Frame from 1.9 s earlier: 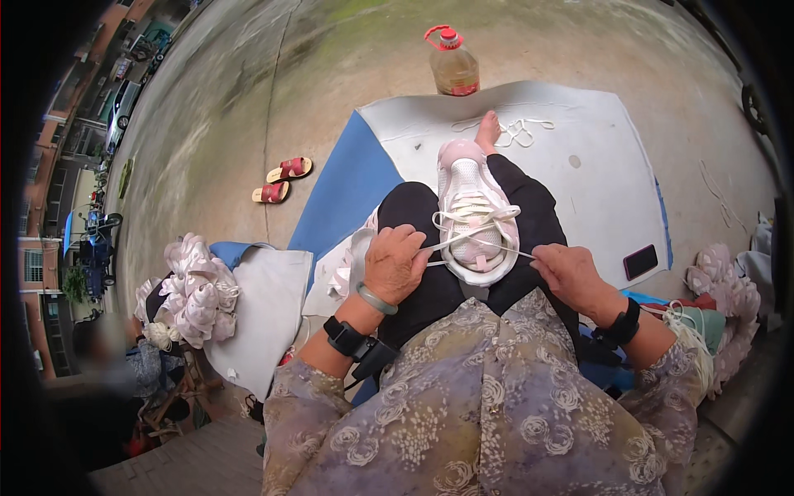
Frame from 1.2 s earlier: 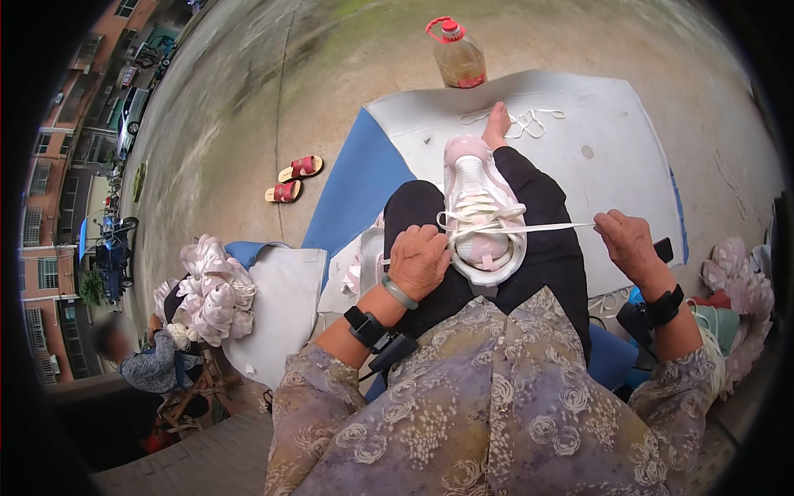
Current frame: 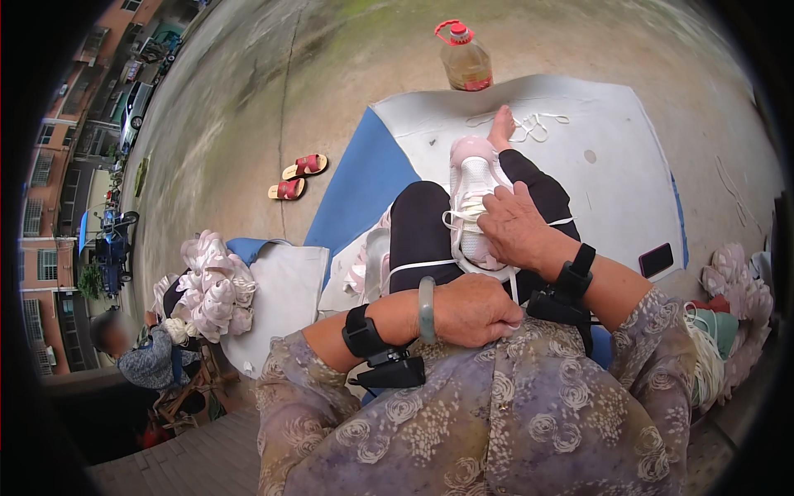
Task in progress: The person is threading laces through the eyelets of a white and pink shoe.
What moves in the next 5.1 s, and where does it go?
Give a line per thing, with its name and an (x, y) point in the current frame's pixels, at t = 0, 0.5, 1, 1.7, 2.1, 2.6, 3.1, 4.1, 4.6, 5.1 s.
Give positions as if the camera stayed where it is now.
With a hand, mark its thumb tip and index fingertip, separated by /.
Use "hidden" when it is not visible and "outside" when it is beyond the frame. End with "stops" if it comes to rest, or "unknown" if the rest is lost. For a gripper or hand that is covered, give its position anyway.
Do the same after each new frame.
white shoelace: (469, 216) (481, 214) (480, 217) (485, 208) (484, 209) (480, 210) (477, 206) (485, 222) stops
left hand: (507, 331)/(496, 325) (409, 254)/(404, 256) (501, 261)/(493, 263) (511, 233)/(510, 244) (510, 235)/(511, 244) (513, 234)/(510, 245) (498, 242)/(507, 240) (418, 268)/(412, 271) (442, 247)/(441, 235) (365, 241)/(365, 241)
right hand: (491, 232)/(491, 224) (535, 180)/(534, 179) (613, 217)/(614, 215) (531, 210)/(529, 218) (525, 224)/(526, 224) (521, 223)/(521, 222) (512, 230)/(514, 227) (517, 241)/(525, 231) (526, 226)/(530, 228) (522, 226)/(521, 225)

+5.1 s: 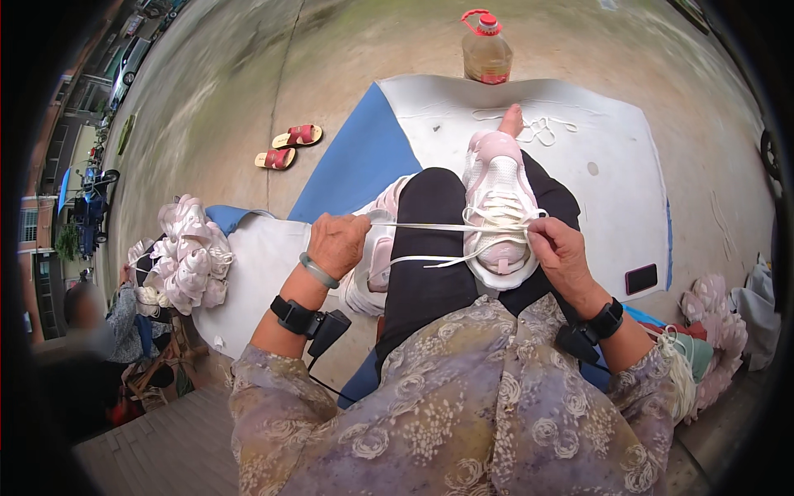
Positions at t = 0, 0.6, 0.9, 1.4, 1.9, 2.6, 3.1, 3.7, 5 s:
white and pink shoe upper: (375, 258) (375, 258) (375, 258) (375, 258) (375, 258) (375, 258) (383, 247) (355, 231) (405, 187)
left hand: (365, 229)/(365, 228) (468, 229)/(470, 230) (470, 223)/(468, 227) (467, 231)/(466, 226) (474, 229)/(471, 219) (453, 215)/(450, 216) (372, 211)/(372, 215) (333, 221)/(327, 232) (400, 241)/(390, 212)
right hand: (535, 235)/(534, 233) (488, 241)/(485, 247) (486, 242)/(482, 251) (486, 242)/(480, 245) (486, 242)/(477, 239) (493, 241)/(500, 246) (552, 250)/(554, 256) (542, 244)/(545, 230) (528, 217)/(523, 217)

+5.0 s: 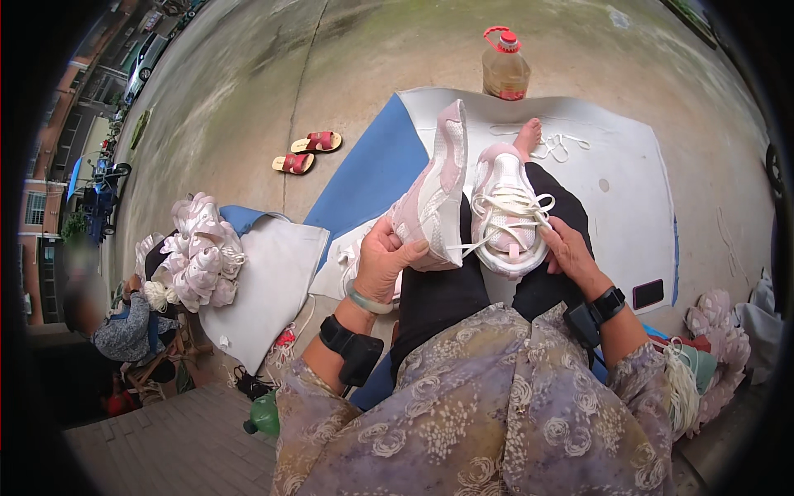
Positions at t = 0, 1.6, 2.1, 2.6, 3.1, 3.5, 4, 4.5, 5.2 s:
white and pink shoe upper: (507, 211) (535, 197) stops
white shoelace: (509, 211) (509, 211) (509, 211) (509, 211) (509, 211) (509, 211) (509, 211) (446, 264) (416, 265)
white and pink shoe upper: (434, 192) (506, 213) (501, 211) (505, 215) (522, 216) (504, 218) (478, 223) (531, 215) (539, 219)
white and pink shoe upper: (352, 263) (352, 263) (352, 263) (352, 263) (352, 263) (352, 263) (389, 241) (383, 224) (378, 224)
left hand: (426, 244)/(416, 216) (448, 186)/(432, 190) (478, 164)/(489, 136) (473, 157)/(475, 153) (448, 192)/(453, 187) (435, 274)/(437, 259) (403, 284)/(402, 285) (416, 276)/(401, 289) (506, 259)/(474, 260)
right hand: (544, 227)/(538, 227) (517, 236)/(502, 223) (523, 229)/(507, 218) (508, 249)/(494, 234) (553, 265)/(534, 245) (547, 262)/(528, 238) (533, 257)/(513, 233) (579, 234)/(559, 202) (574, 235)/(558, 232)

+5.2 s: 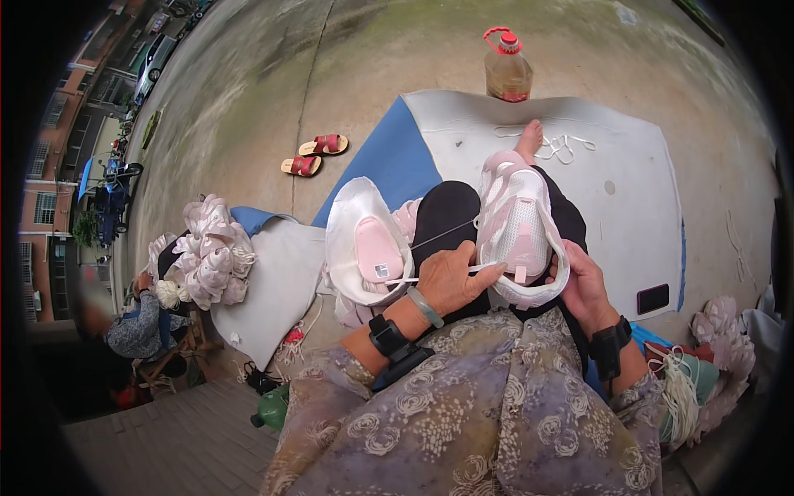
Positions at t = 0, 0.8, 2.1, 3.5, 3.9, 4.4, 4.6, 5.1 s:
white shoelace: hidden hidden (662, 356) (649, 328) (619, 290) (562, 264) (552, 269) (514, 245)
left hand: (498, 269)/(468, 268) (494, 260)/(475, 244) (420, 219)/(425, 216) (458, 209)/(464, 200) (516, 235)/(540, 221) (459, 264)/(459, 271) (442, 266)/(443, 272) (498, 251)/(499, 251)
right hand: (570, 245)/(555, 241) (543, 251)/(552, 225) (670, 361)/(673, 360) (612, 301)/(617, 305) (508, 256)/(514, 259) (646, 268)/(647, 272) (668, 272)/(670, 274) (529, 251)/(530, 246)

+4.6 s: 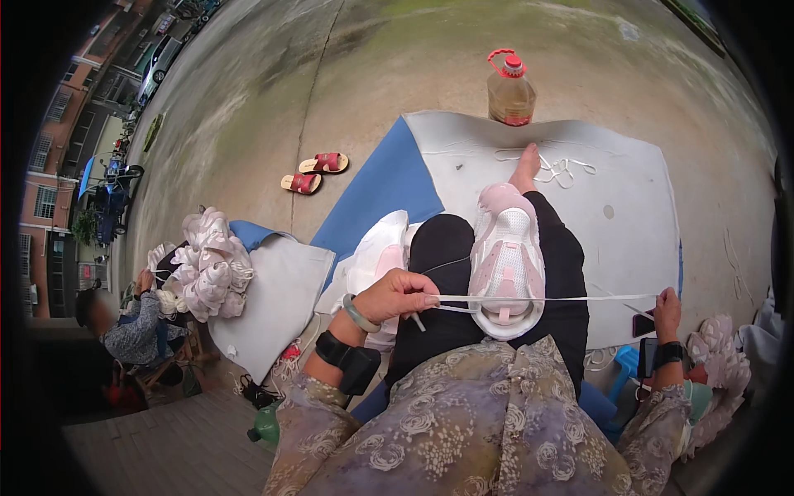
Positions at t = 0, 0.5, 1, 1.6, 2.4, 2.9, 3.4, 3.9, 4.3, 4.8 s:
white shoelace: (546, 299) (508, 281) (532, 266) (524, 264) (515, 246) (515, 246) (513, 245) (511, 245) (510, 245) (500, 244)
left hand: (436, 301)/(438, 306) (492, 287)/(493, 286) (491, 281)/(489, 280) (515, 269)/(516, 262) (506, 246)/(505, 241) (506, 247)/(502, 241) (504, 249)/(499, 241) (506, 249)/(498, 241) (504, 251)/(496, 242) (494, 254)/(488, 239)
right hand: (662, 297)/(664, 298) (522, 287)/(524, 282) (576, 253)/(572, 263) (522, 273)/(519, 259) (529, 253)/(528, 252) (530, 249)/(530, 250) (528, 250)/(529, 251) (526, 250)/(528, 250) (524, 248)/(525, 248) (514, 245)/(517, 241)

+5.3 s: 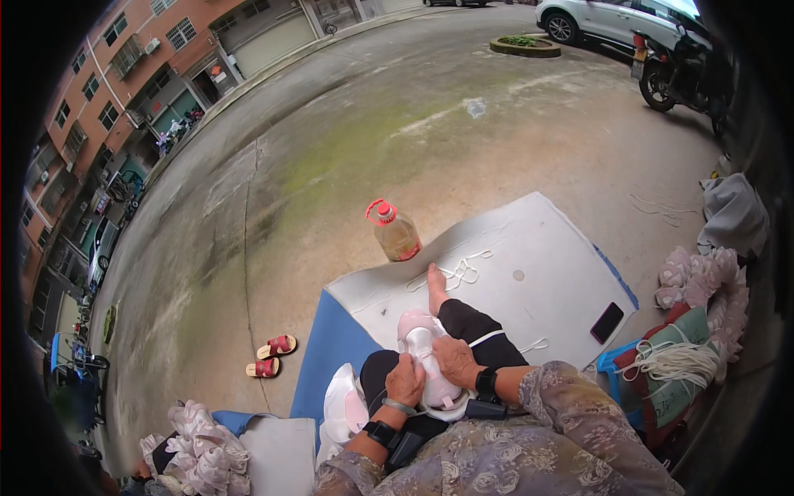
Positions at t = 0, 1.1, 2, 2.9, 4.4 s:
white shoelace: (486, 337) (429, 348) (430, 353) (427, 355) (434, 354)
left hand: (419, 365)/(411, 360) (421, 360)/(413, 355) (423, 365)/(419, 360) (426, 360)/(422, 355) (407, 351)/(408, 357)
right hand: (434, 353)/(435, 351) (438, 342)/(440, 341) (440, 354)/(439, 350) (435, 355)/(436, 355) (454, 363)/(454, 341)

